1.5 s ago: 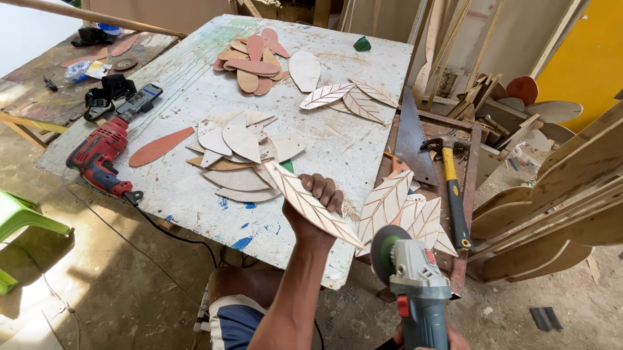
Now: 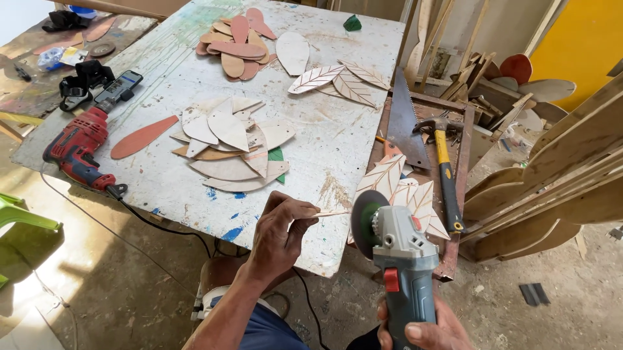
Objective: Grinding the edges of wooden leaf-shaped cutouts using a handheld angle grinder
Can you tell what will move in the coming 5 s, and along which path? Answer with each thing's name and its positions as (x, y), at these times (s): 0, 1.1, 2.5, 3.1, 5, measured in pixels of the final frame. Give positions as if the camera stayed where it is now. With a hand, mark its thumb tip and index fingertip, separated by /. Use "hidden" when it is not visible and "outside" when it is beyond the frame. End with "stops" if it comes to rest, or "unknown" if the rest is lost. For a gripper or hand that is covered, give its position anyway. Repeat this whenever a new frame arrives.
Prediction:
angle grinder: (402, 261) (402, 254) (392, 251) (406, 255) hidden
cream wooden leaf with brown veins: (321, 214) (323, 218) (315, 263) (279, 203) (394, 181)
left hand: (315, 219)/(313, 216) (315, 217)/(312, 217) (318, 242)/(313, 243) (308, 227)/(307, 231) (364, 151)/(358, 147)
right hand: (410, 322)/(389, 286) (405, 317)/(387, 281) (380, 304)/(378, 268) (400, 313)/(389, 281) unknown

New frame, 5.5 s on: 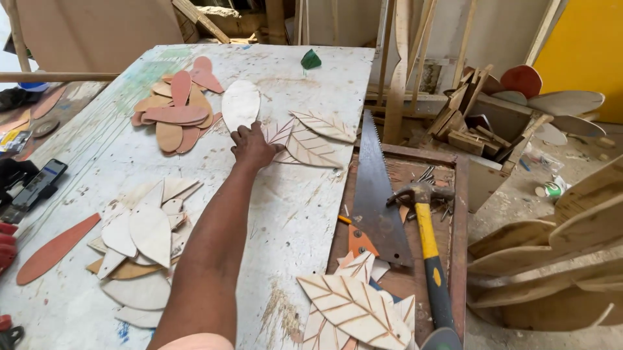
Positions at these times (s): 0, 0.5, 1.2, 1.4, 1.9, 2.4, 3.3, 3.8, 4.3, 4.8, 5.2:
white wooden leaf with reddish veins: (274, 136) (303, 340) outside outside outside outside outside outside outside outside outside
left hand: (275, 145)/(260, 123) (283, 330)/(292, 285) outside outside outside/(179, 337) outside outside outside/(194, 342) outside outside outside

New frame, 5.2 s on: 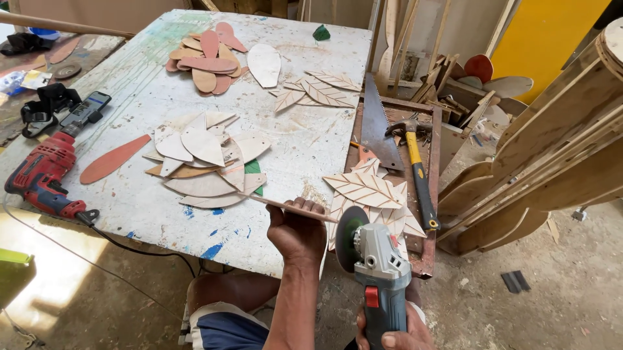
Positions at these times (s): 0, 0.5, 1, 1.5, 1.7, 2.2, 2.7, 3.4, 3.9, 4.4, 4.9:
angle grinder: (380, 274) (406, 266) (401, 256) (405, 257) (407, 256) (410, 258) (407, 258) (367, 250) (380, 263) (394, 262) (387, 263)
white wooden leaf with reddish veins: (290, 208) (295, 219) (271, 203) (283, 205) (292, 212) (288, 205) (295, 209) (315, 231) (290, 212) (282, 209) (291, 215)
left hand: (272, 201)/(287, 214) (284, 205)/(315, 195) (239, 177)/(273, 186) (250, 182)/(284, 172) (291, 197)/(298, 181) (275, 200)/(279, 176) (292, 203)/(295, 198) (309, 230)/(310, 219) (280, 218)/(270, 207) (270, 217)/(254, 206) (273, 214)/(270, 197)
right hand: (385, 333)/(376, 282) (403, 326)/(386, 300) (401, 309)/(377, 300) (404, 308)/(390, 283) (406, 308)/(387, 289) (408, 307)/(393, 274) (402, 309)/(392, 279) (364, 303)/(354, 268) (379, 310)/(372, 280) (392, 315)/(379, 285) (390, 318)/(382, 282)

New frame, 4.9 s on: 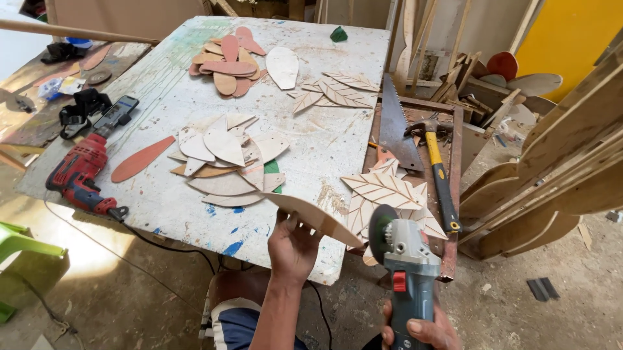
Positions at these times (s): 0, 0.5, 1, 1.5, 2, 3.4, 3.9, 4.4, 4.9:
angle grinder: (409, 266) (429, 264) (384, 261) (387, 273) (412, 274) (381, 281) (412, 274) (422, 272) (424, 271)
white wooden leaf with reddish veins: (311, 216) (306, 226) (324, 209) (323, 210) (309, 212) (318, 259) (316, 270) (312, 270) (309, 243)
left hand: (294, 215)/(291, 198) (274, 192)/(325, 182) (325, 188)/(330, 208) (318, 183)/(325, 200) (295, 176)/(300, 194) (312, 266)/(316, 272) (299, 282)/(315, 276) (299, 275)/(306, 238) (303, 261)/(303, 233)
right hand: (412, 322)/(403, 285) (426, 315)/(412, 286) (386, 330)/(368, 288) (391, 336)/(373, 293) (413, 335)/(398, 295) (380, 342)/(372, 293) (406, 329)/(399, 284) (418, 326)/(405, 293) (417, 314)/(406, 287)

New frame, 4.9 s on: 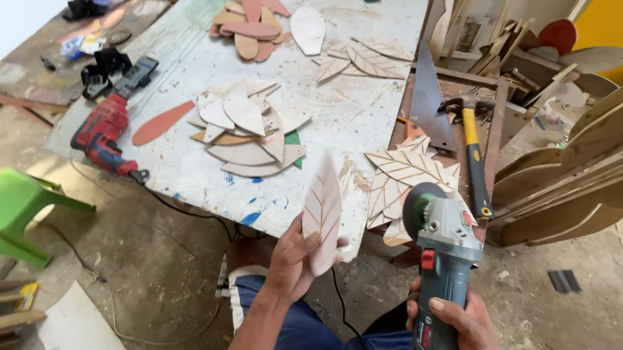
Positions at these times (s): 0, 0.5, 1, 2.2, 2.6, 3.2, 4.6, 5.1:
angle grinder: (446, 253) (442, 254) (432, 252) hidden (507, 149) (453, 168) (445, 182) (439, 184)
white wooden leaf with reddish veins: (323, 214) (325, 183) (322, 190) (373, 196) stops
beige wooden leaf with dark veins: (374, 63) (374, 63) (374, 63) (380, 61) (400, 79) (422, 151) (390, 129) (357, 120)
left hand: (319, 233)/(320, 204) (341, 208)/(322, 191) (350, 203)/(332, 184) (366, 77)/(378, 52) (386, 77)/(387, 66) (390, 147)/(395, 139) (362, 138)/(365, 126) (326, 129)/(317, 130)

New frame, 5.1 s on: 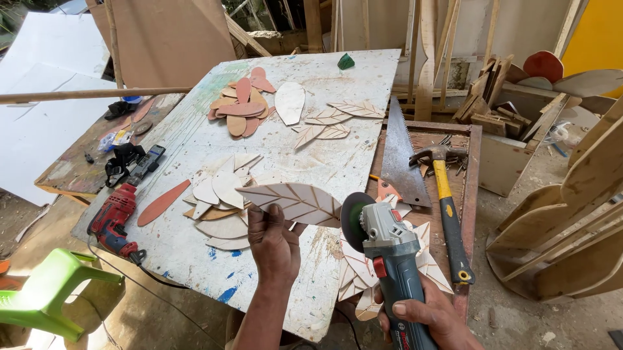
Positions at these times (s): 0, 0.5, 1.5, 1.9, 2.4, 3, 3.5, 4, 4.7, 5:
angle grinder: (391, 257) (400, 255) (382, 273) (383, 277) (389, 280) (403, 259) (394, 251) (365, 269) (385, 260) (385, 258)
beige wooden leaf with dark veins: (292, 203) (302, 225) (315, 236) (304, 212) (283, 208) (290, 242) (306, 251) (304, 248) (293, 274) (298, 259)
left hand: (278, 209)/(269, 211) (291, 216)/(291, 202) (309, 228)/(309, 216) (292, 207)/(282, 193) (266, 198)/(261, 186) (258, 199)/(288, 203) (300, 264)/(291, 242) (300, 255)/(299, 258) (278, 277)/(270, 284) (291, 264)/(292, 238)
right hand: (398, 308)/(382, 280) (408, 302)/(388, 278) (405, 332)/(374, 307) (412, 334)/(382, 309) (407, 329)/(387, 305) (408, 294)/(393, 268) (398, 285)/(382, 262) (364, 317)/(355, 280) (379, 294)/(379, 270) (386, 298)/(375, 271)

